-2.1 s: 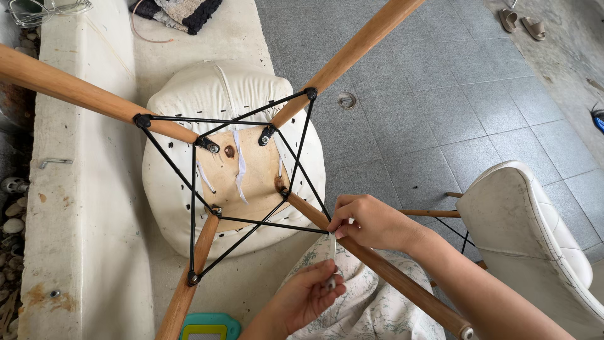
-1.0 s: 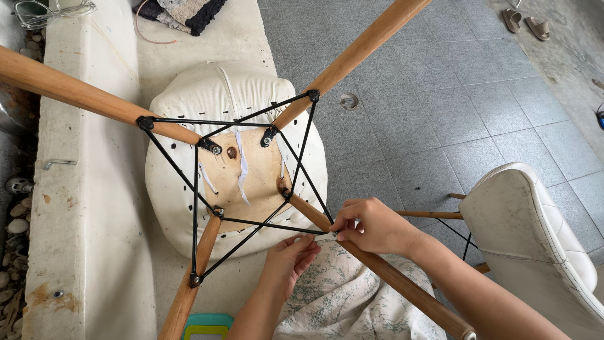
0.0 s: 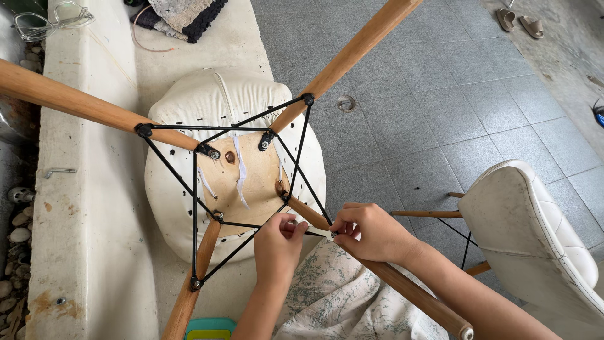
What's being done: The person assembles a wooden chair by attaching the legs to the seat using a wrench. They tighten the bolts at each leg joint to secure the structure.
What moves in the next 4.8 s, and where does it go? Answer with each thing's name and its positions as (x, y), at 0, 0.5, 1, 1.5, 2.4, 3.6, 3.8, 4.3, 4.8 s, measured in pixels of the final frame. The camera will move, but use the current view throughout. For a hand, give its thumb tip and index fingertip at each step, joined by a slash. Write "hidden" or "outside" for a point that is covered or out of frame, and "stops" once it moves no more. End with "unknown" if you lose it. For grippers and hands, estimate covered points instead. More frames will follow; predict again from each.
small silver open-ended wrench: (314, 229) (313, 224) (316, 216) (286, 244) hidden hidden hidden hidden hidden
left hand: (306, 223)/(295, 218) (308, 207)/(296, 212) (308, 198)/(304, 194) (277, 216)/(280, 211) (317, 237)/(316, 233) (333, 242)/(333, 233) (334, 244)/(333, 235) (327, 241)/(326, 231) (333, 237)/(334, 235)
right hand: (336, 239)/(338, 235) (333, 239)/(335, 233) (332, 239)/(341, 234) (332, 236)/(329, 235) (331, 234)/(331, 232) (352, 250)/(337, 263) stops

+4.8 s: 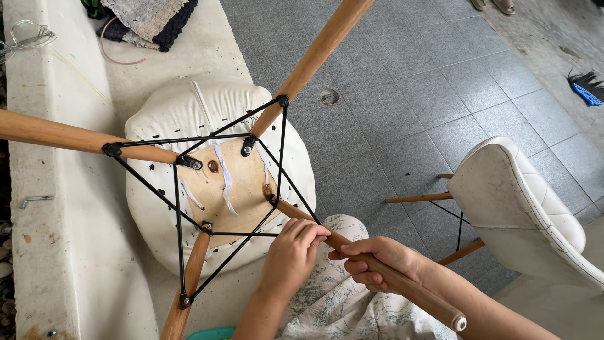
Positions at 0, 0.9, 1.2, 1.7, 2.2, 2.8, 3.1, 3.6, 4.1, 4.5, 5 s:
left hand: (323, 236)/(325, 233) (324, 236)/(318, 234) (323, 237)/(322, 233) (323, 250)/(316, 239) (317, 226)/(330, 244) (316, 230)/(325, 245) (311, 225)/(322, 236) stops
right hand: (344, 247)/(333, 260) (344, 248)/(331, 261) (343, 247)/(330, 260) (331, 235)/(330, 259) (330, 236)/(336, 251) (329, 238)/(330, 225) (324, 235)/(319, 237) (318, 238)/(329, 230) (325, 236)/(329, 234) (324, 233)/(318, 238) (327, 235)/(320, 235)

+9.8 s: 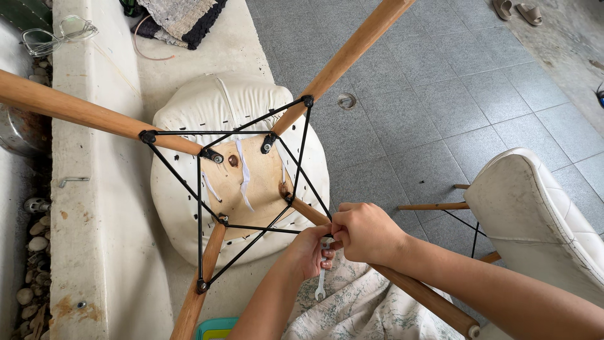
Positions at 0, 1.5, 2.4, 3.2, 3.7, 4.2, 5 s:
small silver open-ended wrench: (322, 272) (357, 218) (354, 217) (359, 221) (361, 196) (360, 219) (351, 221)
left hand: (332, 223)/(336, 231) (333, 239)/(349, 236) (332, 237)/(349, 240) (331, 236)/(346, 239) stops
right hand: (346, 233)/(344, 237) (367, 210)/(357, 216) (354, 214)/(347, 214) (359, 221)/(351, 221) (370, 195)/(372, 180) (352, 228)/(339, 215) (347, 228)/(347, 229)

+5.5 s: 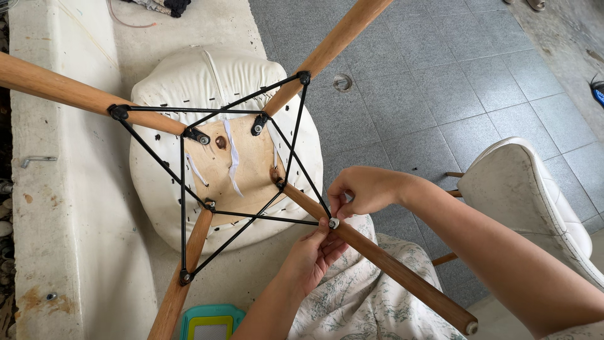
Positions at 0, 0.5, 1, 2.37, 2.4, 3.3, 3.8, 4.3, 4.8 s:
small silver open-ended wrench: (342, 206) (358, 226) (345, 234) (317, 243) (320, 243) (312, 227) (328, 249) (342, 254) (351, 250)
left hand: (321, 220)/(340, 228) (321, 219)/(336, 229) (321, 222)/(337, 230) (314, 253)/(315, 248) (314, 253)/(314, 249) (301, 230)/(294, 225) (325, 258)/(321, 252) (343, 255)/(344, 258) (340, 238)/(355, 252)
right hand: (341, 218)/(340, 218) (346, 228)/(346, 224) (360, 247)/(339, 229) (325, 241)/(320, 236) (325, 234)/(320, 231) (337, 225)/(331, 221) stops

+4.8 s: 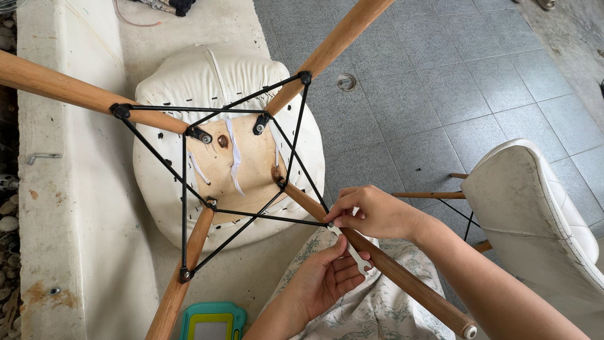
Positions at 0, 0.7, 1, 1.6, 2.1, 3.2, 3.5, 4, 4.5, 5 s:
small silver open-ended wrench: (351, 249) (356, 242) (357, 241) (327, 248) (314, 238) (314, 234) (337, 249) (351, 228) (349, 207) (337, 201)
left hand: (340, 237)/(355, 251) (350, 235)/(358, 246) (348, 234)/(356, 246) (326, 245)/(329, 246) (310, 237)/(313, 237) (301, 239)/(301, 241) (337, 258)/(341, 265) (362, 250)/(363, 246) (331, 226)/(329, 215) (331, 229)/(326, 218)
right hand: (334, 225)/(327, 221) (340, 221)/(331, 219) (341, 221)/(333, 219) (337, 223)/(333, 221) (337, 223)/(333, 220) (339, 225)/(333, 217) (338, 220)/(329, 218) (352, 232)/(341, 219) (360, 204)/(344, 211) (344, 197)/(331, 202)

